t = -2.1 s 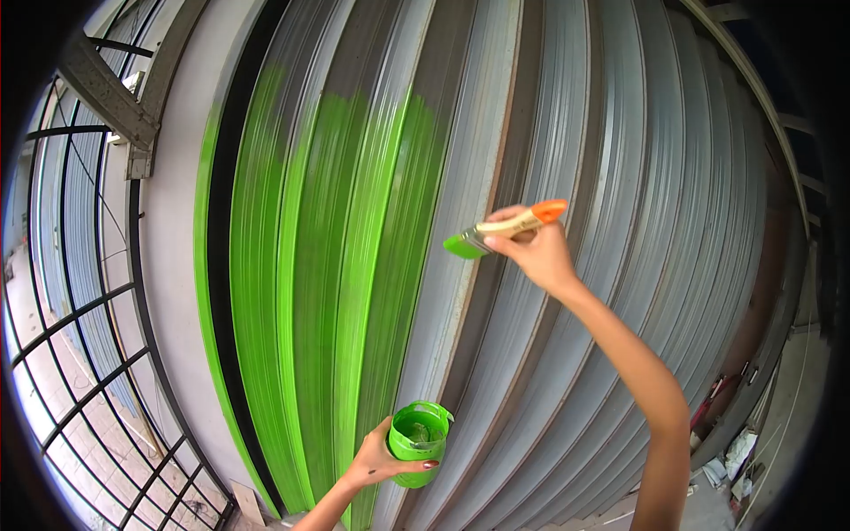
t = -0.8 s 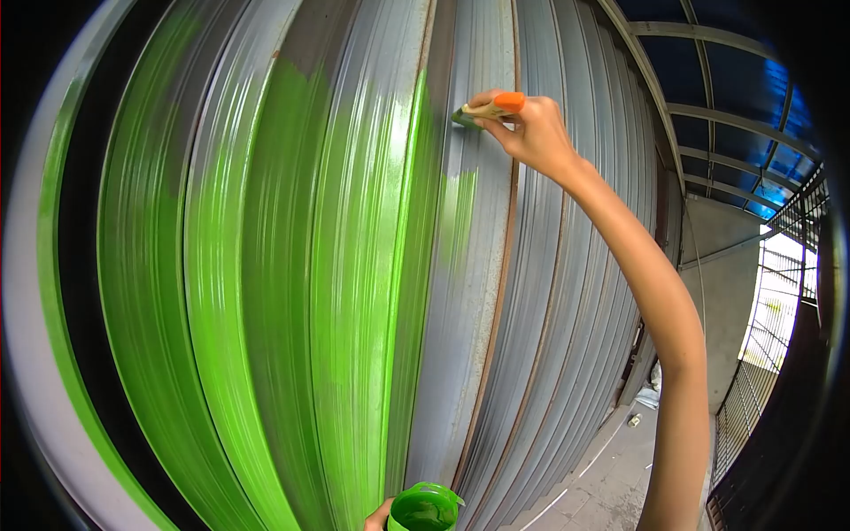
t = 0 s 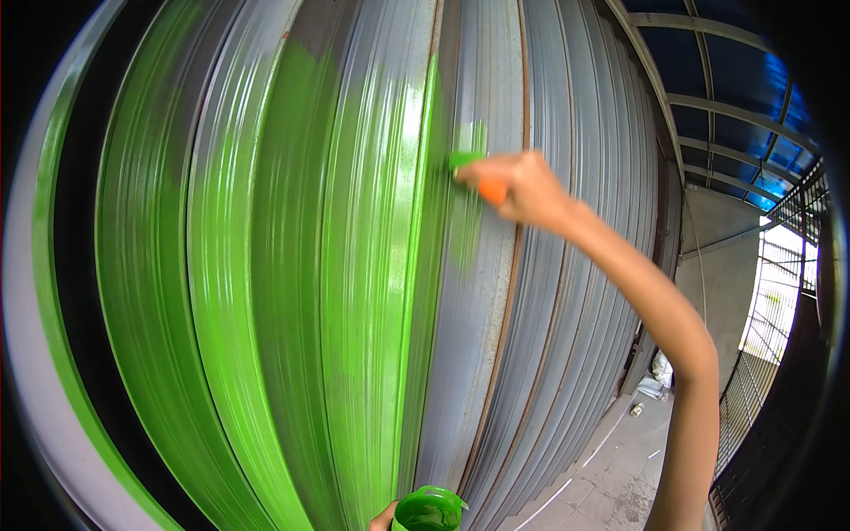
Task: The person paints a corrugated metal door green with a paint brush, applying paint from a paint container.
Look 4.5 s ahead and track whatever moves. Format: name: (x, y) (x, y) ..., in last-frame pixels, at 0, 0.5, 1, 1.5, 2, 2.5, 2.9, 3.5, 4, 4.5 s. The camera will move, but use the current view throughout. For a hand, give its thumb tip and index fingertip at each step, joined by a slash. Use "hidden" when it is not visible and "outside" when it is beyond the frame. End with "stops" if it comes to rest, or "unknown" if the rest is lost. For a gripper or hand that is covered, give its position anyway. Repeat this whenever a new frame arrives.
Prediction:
paint brush with orange-tipped wooden handle: (477, 177) (494, 168) (463, 317) (488, 304) (521, 129) (545, 416) (592, 486) (583, 512) outside (544, 474)
green paint container: (428, 512) (425, 524) (413, 526) (408, 527) (425, 527) (460, 512) (488, 515) (486, 528) (484, 530) (476, 518)
left hand: outside/(420, 499) outside/(420, 505) outside/(405, 506) outside/(403, 511) outside/(419, 512) outside/(446, 495) outside/(475, 486) outside/(476, 498) outside/(479, 497) outside/(464, 487)
right hand: (483, 187)/(465, 178) (490, 180)/(473, 173) (473, 310)/(452, 312) (500, 308)/(478, 303) (520, 153)/(505, 148) (529, 437)/(523, 426) (579, 498)/(570, 496) (571, 518)/(565, 525) outside (534, 500)/(518, 479)

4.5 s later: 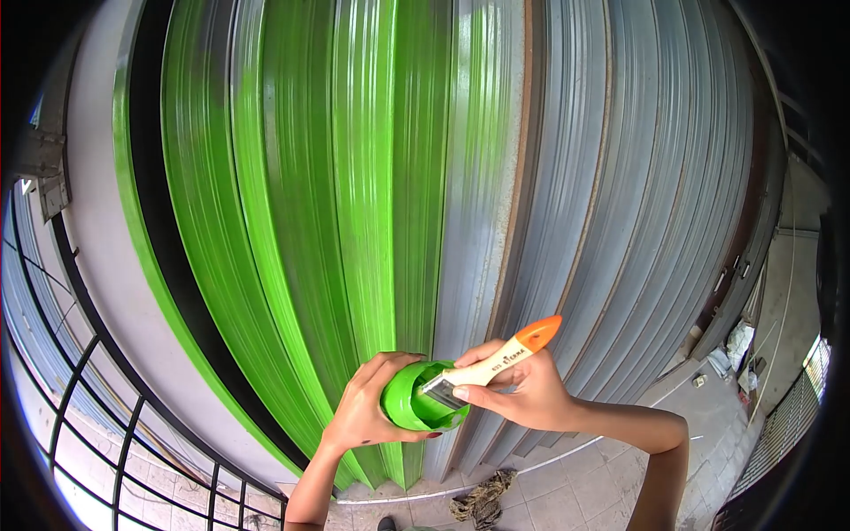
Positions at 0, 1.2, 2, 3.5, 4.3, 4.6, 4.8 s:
paint brush with orange-tipped wooden handle: (486, 369) outside (511, 122) (471, 238) (443, 264) (446, 125) (440, 286)
green paint container: (424, 398) (443, 398) (443, 399) (433, 401) (406, 402) (408, 410) (407, 414)
left hand: (433, 429)/(420, 359) (445, 432)/(437, 377) (445, 435)/(440, 382) (433, 434)/(433, 384) (401, 438)/(412, 384) (406, 440)/(413, 396) (404, 445)/(412, 400)
right hand: (463, 393)/(457, 362) (498, 14)/(480, 3) (531, 122)/(515, 123) (484, 219)/(466, 223) (460, 256)/(436, 251) (459, 131)/(437, 127) (444, 285)/(436, 282)

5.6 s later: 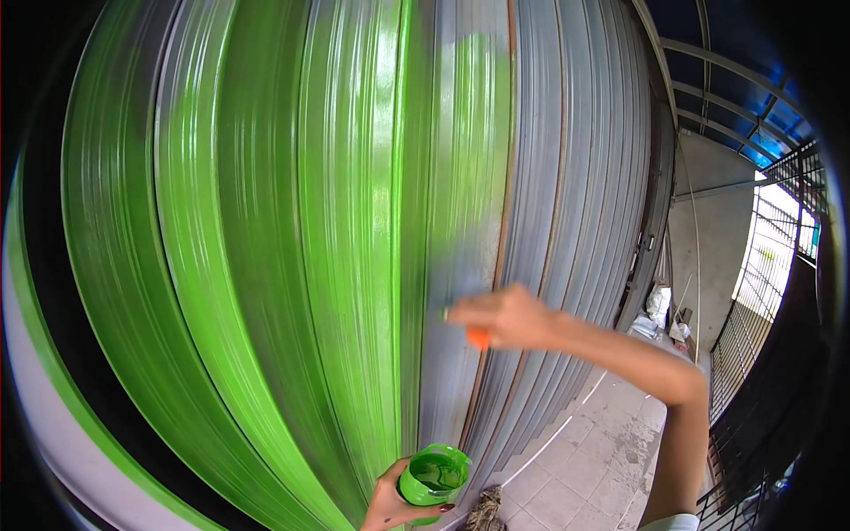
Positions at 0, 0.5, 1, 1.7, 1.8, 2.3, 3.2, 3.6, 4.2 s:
paint brush with orange-tipped wooden handle: (465, 321) (479, 346) (486, 39) (496, 348) (508, 301) (499, 360) (499, 493) (531, 480) (577, 410)
green paint container: (433, 478) (435, 477) (435, 474) (440, 475) (445, 475) (441, 478) (449, 476) (494, 467) (534, 457)
left hand: (450, 505)/(430, 462) (452, 507)/(433, 464) (449, 504)/(429, 455) (454, 503)/(438, 461) (456, 504)/(441, 461) (453, 505)/(435, 464) (449, 499)/(449, 443) (489, 492)/(494, 434) (551, 476)/(515, 439)
right hand: (477, 325)/(462, 321) (486, 326)/(469, 329) (481, 46)/(474, 33) (506, 330)/(488, 333) (521, 295)/(499, 297) (504, 353)/(494, 348) (494, 495)/(479, 492) (530, 482)/(516, 480) (572, 426)/(560, 410)

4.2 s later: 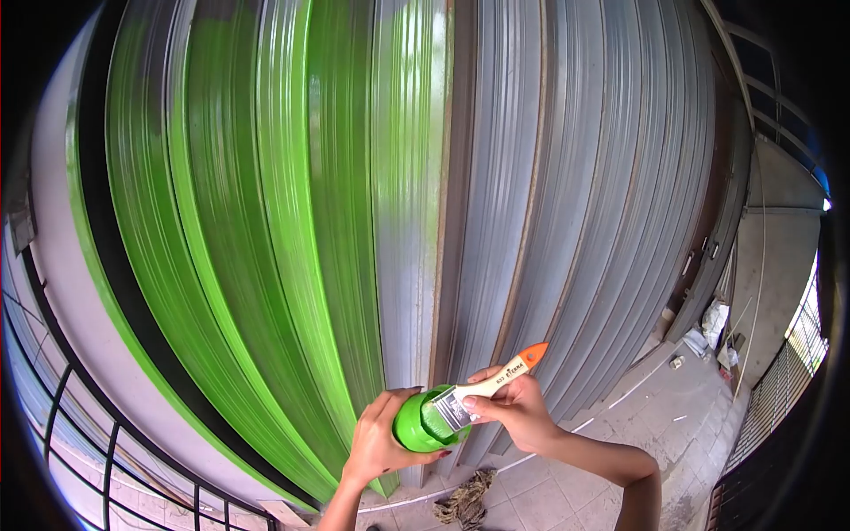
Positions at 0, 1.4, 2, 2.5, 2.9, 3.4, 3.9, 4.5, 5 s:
paint brush with orange-tipped wooden handle: (485, 388) (436, 211) (440, 237) (449, 246) (471, 40) (475, 28) (421, 175) (407, 329) (398, 314)
green paint container: (430, 419) (378, 392) (388, 392) (389, 393) (393, 393) (391, 388) (396, 388) (374, 392) (361, 398)
left hand: (443, 449)/(416, 393) (380, 420)/(377, 374) (393, 420)/(386, 377) (397, 421)/(386, 377) (400, 423)/(390, 378) (399, 421)/(388, 371) (402, 418)/(395, 373) (378, 423)/(373, 378) (358, 427)/(362, 382)
right hand: (468, 401)/(468, 381) (446, 211)/(428, 202) (449, 230)/(432, 223) (455, 234)/(441, 231) (461, 57)/(450, 51) (464, 47)/(456, 37) (441, 170)/(423, 172) (412, 324)/(403, 314) (403, 312)/(393, 307)

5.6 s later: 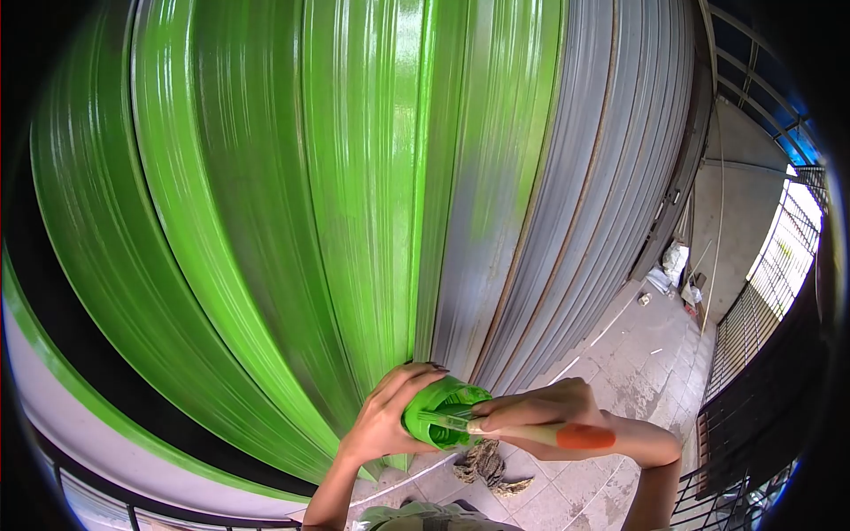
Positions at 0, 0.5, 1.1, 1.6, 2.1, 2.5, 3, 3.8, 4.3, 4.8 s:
paint brush with orange-tipped wooden handle: (510, 429) (520, 432) (486, 457) (545, 396) (548, 274) (536, 208) (555, 166) (518, 259) (569, 330) (546, 460)
green paint container: (442, 413) (444, 416) (463, 424) (461, 417) (463, 414) (467, 414) (472, 408) (488, 406) (467, 415) (484, 415)
left hand: (444, 439)/(442, 374) (446, 445)/(442, 376) (460, 445)/(465, 383) (475, 449)/(455, 381) (479, 447)/(451, 394) (484, 445)/(458, 398) (490, 440)/(464, 388) (509, 436)/(480, 390) (483, 447)/(459, 379) (471, 437)/(499, 373)
right hand: (494, 440)/(484, 423) (498, 439)/(495, 424) (492, 454)/(472, 445) (519, 412)/(525, 385) (546, 272)/(548, 260) (532, 207)/(530, 204) (557, 158)/(556, 148) (514, 253)/(515, 251) (568, 350)/(561, 325) (529, 461)/(519, 442)

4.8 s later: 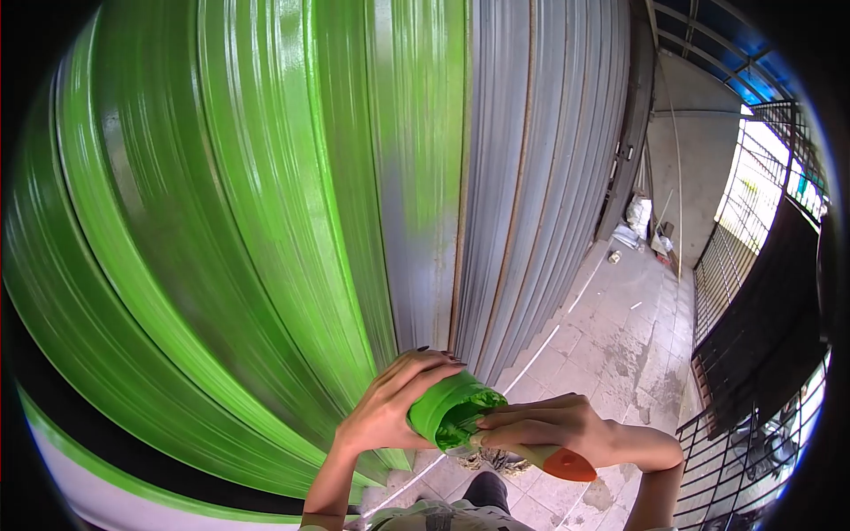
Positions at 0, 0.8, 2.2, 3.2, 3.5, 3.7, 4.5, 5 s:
paint brush with orange-tipped wooden handle: (521, 449) (488, 440) (423, 146) (418, 316) (408, 118) (401, 268) (449, 348) (457, 266)
green paint container: (453, 410) (460, 411) (426, 411) (424, 412) (433, 412) (434, 413) (430, 418) (438, 416)
left hand: (446, 434)/(457, 366) (444, 437)/(475, 367) (448, 441)/(409, 385) (440, 443)/(416, 393) (450, 445)/(424, 389) (449, 443)/(425, 392) (446, 446)/(423, 399) (456, 446)/(433, 395)
right hand: (505, 452)/(487, 436) (492, 448)/(470, 430) (419, 155)/(407, 138) (412, 310)/(414, 300) (402, 133)/(388, 120) (398, 273)/(393, 265) (449, 340)/(444, 336) (457, 269)/(451, 261)

